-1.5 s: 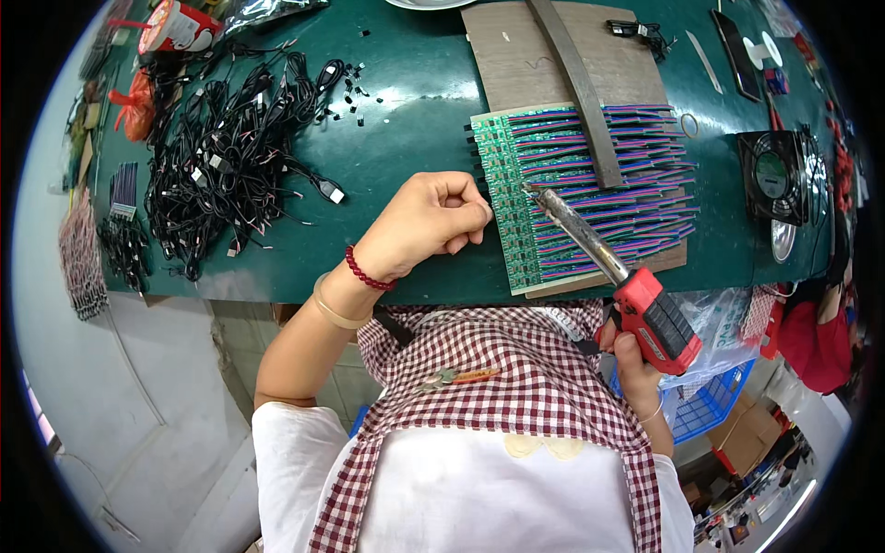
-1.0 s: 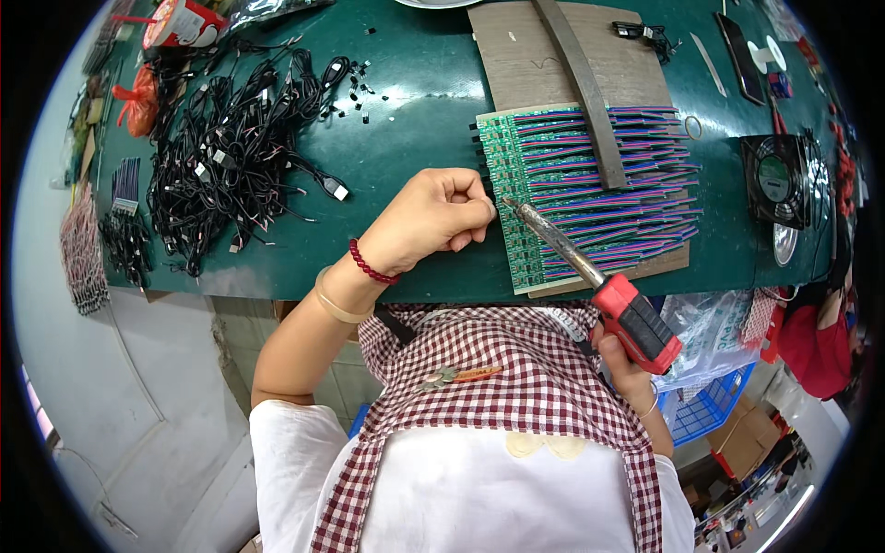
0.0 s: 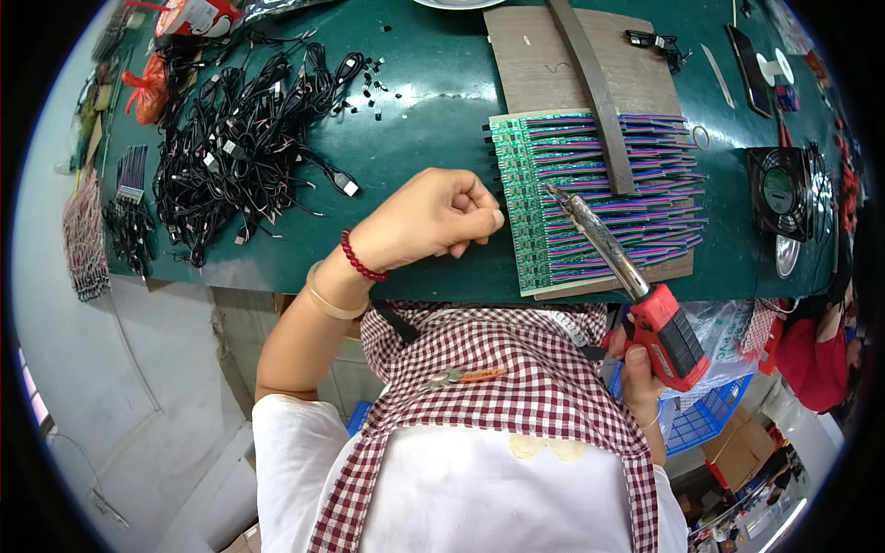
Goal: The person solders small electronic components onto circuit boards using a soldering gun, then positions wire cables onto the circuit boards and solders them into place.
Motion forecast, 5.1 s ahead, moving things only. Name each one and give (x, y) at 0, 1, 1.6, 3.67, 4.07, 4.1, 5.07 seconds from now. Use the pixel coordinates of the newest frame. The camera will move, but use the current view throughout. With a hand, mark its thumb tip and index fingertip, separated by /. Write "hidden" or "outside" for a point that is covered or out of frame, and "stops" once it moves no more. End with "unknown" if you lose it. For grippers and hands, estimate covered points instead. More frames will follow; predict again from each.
red and black soldering gun: (651, 306) (632, 306) (623, 303) (633, 308) (640, 307) (640, 306) (674, 304)
left hand: (495, 213)/(487, 217) (498, 213)/(489, 221) (501, 211)/(490, 220) (503, 214)/(483, 217) (503, 212)/(483, 216) (503, 211)/(483, 216) (404, 97)/(386, 106)
right hand: (621, 347)/(623, 329) (608, 347)/(610, 334) (599, 346)/(602, 331) (609, 347)/(612, 334) (611, 347)/(615, 334) (611, 347)/(616, 334) (640, 349)/(643, 330)

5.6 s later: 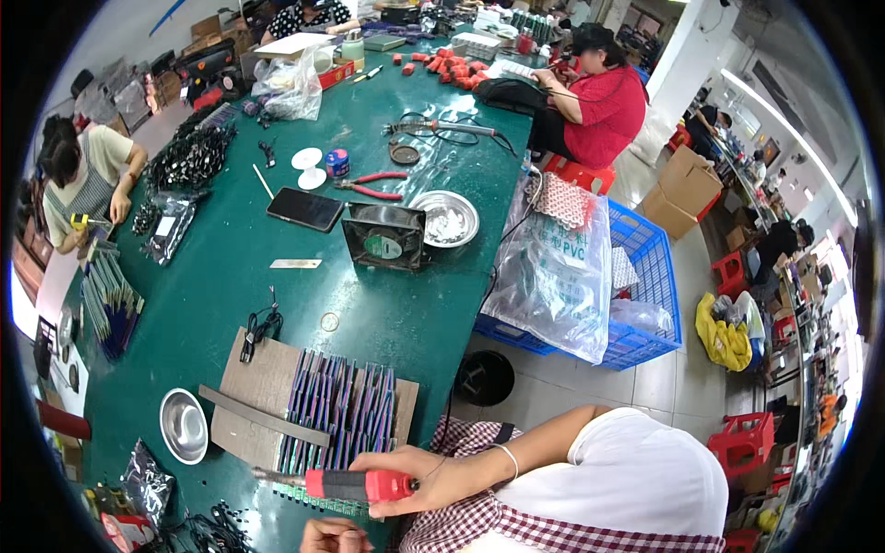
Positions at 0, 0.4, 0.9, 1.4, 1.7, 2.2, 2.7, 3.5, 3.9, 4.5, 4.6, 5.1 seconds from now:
red and black soldering gun: (332, 484) (321, 501) (328, 501) (334, 483) (367, 459) (418, 436) (438, 434) (430, 446) (439, 444) (441, 430) (441, 430) (439, 418)
left hand: (345, 529)/(342, 533) (373, 520)/(375, 516) (372, 519)/(371, 514) (354, 521)/(360, 529) (343, 517)/(348, 524) (343, 508)/(346, 515) (338, 504)/(340, 510) (339, 499)/(337, 508) (338, 498)/(336, 507) (339, 498)/(336, 508) (338, 498)/(336, 507) (331, 501)/(335, 509)
right hand: (379, 512)/(356, 477) (374, 519)/(345, 493) (380, 519)/(352, 495) (379, 506)/(353, 475) (404, 485)/(386, 453) (451, 468)/(438, 450) (465, 464)/(459, 456) (453, 472)/(456, 463) (463, 473)/(462, 461) (465, 465)/(464, 456) (464, 463)/(464, 454) (462, 454)/(444, 427)

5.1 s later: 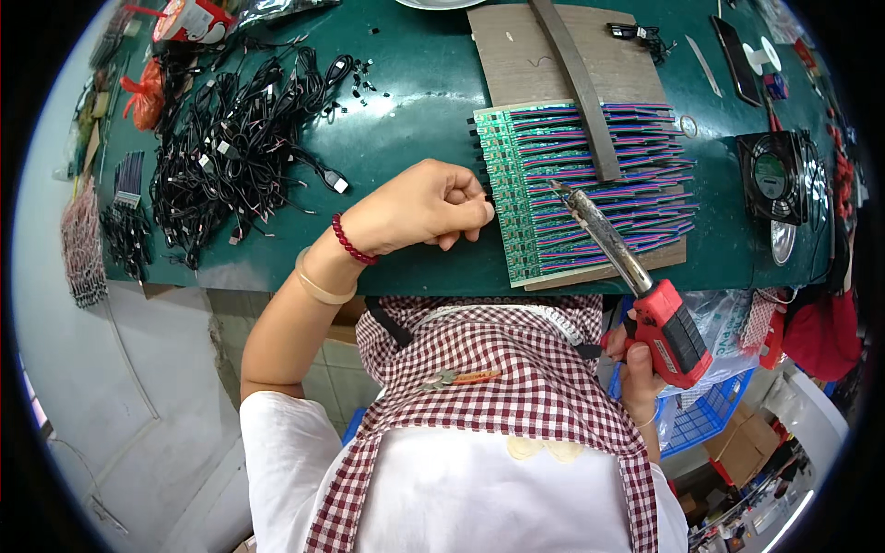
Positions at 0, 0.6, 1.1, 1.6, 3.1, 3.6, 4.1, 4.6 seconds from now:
red and black soldering gun: (655, 303) (669, 265) (585, 251) (637, 292) (635, 318) (654, 315) (673, 280) (580, 241)
small black electronic component: hidden hidden (544, 312) (493, 227) (496, 222) (497, 223) hidden hidden
left hand: (489, 207)/(475, 216) (502, 215)/(489, 212) (532, 313)/(528, 310) (489, 229)/(483, 236) (494, 227)/(485, 234) (447, 174)/(434, 178) (487, 196)/(482, 202) (526, 312)/(527, 304)
right hand: (631, 349)/(633, 306) (605, 319)/(622, 278) (555, 311)/(571, 277) (614, 340)/(614, 316) (603, 354)/(609, 340) (623, 358)/(630, 315) (623, 333)/(635, 286) (543, 311)/(569, 269)

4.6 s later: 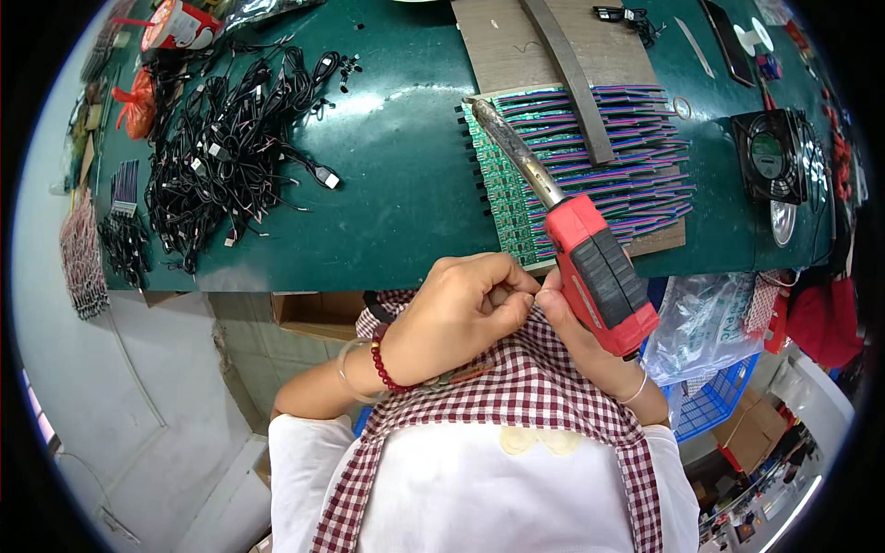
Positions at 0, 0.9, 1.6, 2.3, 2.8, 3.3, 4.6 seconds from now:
red and black soldering gun: (574, 225) (617, 316) (610, 320) (641, 314) (677, 297) (607, 234) (619, 320)
small black electronic component: (535, 296) (489, 220) (491, 225) hidden hidden hidden hidden
small black electronic component: hidden hidden hidden hidden hidden (553, 299) (494, 232)
left hand: (523, 301)/(524, 292) (488, 224)/(477, 231) (488, 227)/(477, 230) (485, 232)/(480, 234) (346, 108)/(341, 108) (550, 296)/(539, 290) (493, 238)/(479, 245)
right hand: (540, 299)/(565, 255) (595, 349)/(604, 331) (585, 357)/(605, 337) (612, 351)/(613, 340) (651, 340)/(644, 294) (552, 306)/(564, 289) (595, 354)/(608, 332)

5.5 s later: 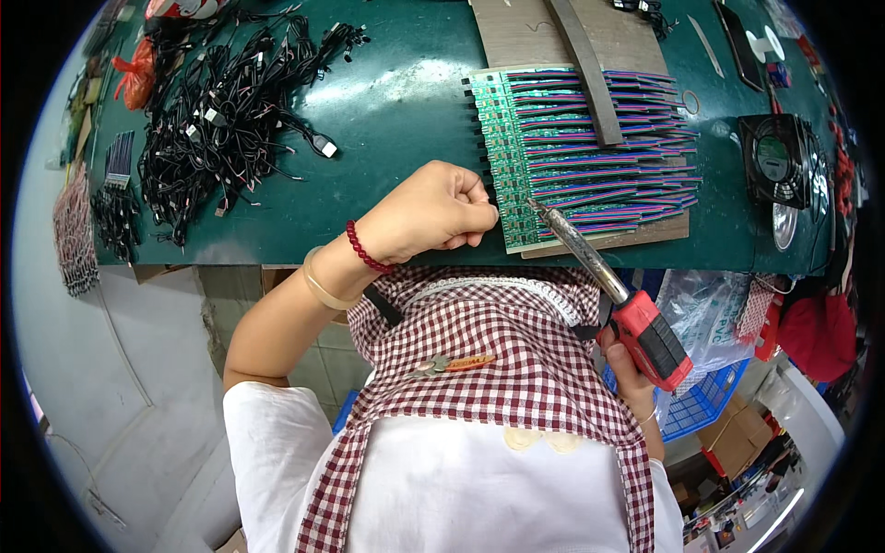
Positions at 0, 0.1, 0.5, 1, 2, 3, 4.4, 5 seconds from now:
red and black soldering gun: (633, 314) (632, 314) (647, 308) (677, 299) (616, 225) (636, 298) (618, 319) (665, 310)
small black electronic component: hidden hidden hidden hidden (552, 296) (498, 227) stops
left hand: (497, 216)/(481, 221) (497, 216)/(481, 221) (492, 212)/(475, 216) (362, 62)/(354, 62) (533, 303)/(534, 294) (493, 230)/(482, 242) (497, 231)/(484, 236) (477, 203)/(469, 206)
right hand: (600, 348)/(609, 329) (600, 347)/(608, 328) (612, 343)/(617, 328) (634, 334)/(646, 300) (561, 292)/(566, 279) (609, 336)/(614, 323) (597, 353)/(603, 336) (638, 350)/(637, 315)

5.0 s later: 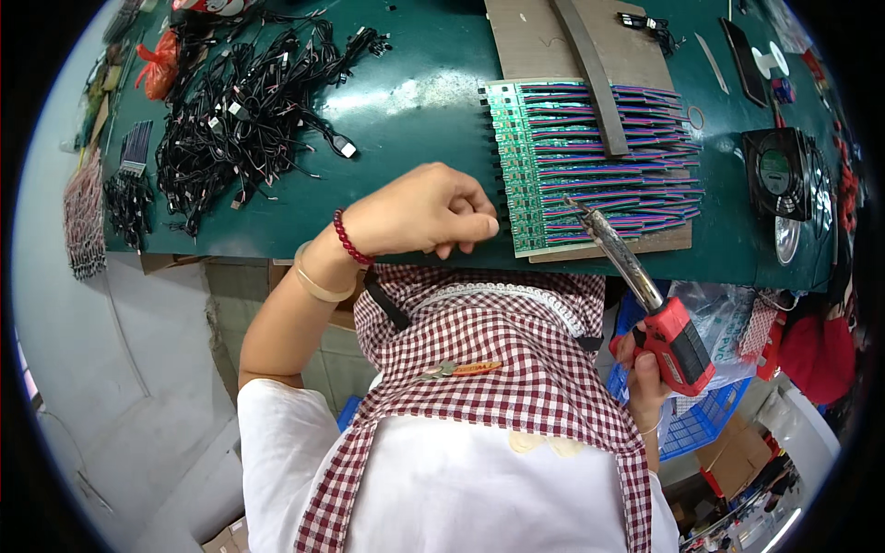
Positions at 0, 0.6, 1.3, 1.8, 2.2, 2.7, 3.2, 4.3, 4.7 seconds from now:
red and black soldering gun: (665, 321) (676, 290) (581, 221) (540, 235) (653, 260) (625, 321) (614, 329) (637, 329) (686, 308)
left hand: (485, 211)/(476, 214) (442, 141)/(435, 146) (557, 316)/(549, 302) (509, 291)/(509, 285) (494, 256)/(487, 262) (496, 239)/(486, 244) (500, 238)/(489, 244) (500, 239)/(489, 246) (440, 151)/(440, 153)
right hand: (638, 359)/(638, 326) (637, 337)/(644, 295) (553, 298)/(578, 263) (538, 312)/(564, 261) (601, 316)/(615, 286) (598, 358)/(602, 351) (591, 359)/(608, 341) (609, 363)/(612, 351) (660, 347)/(661, 305)

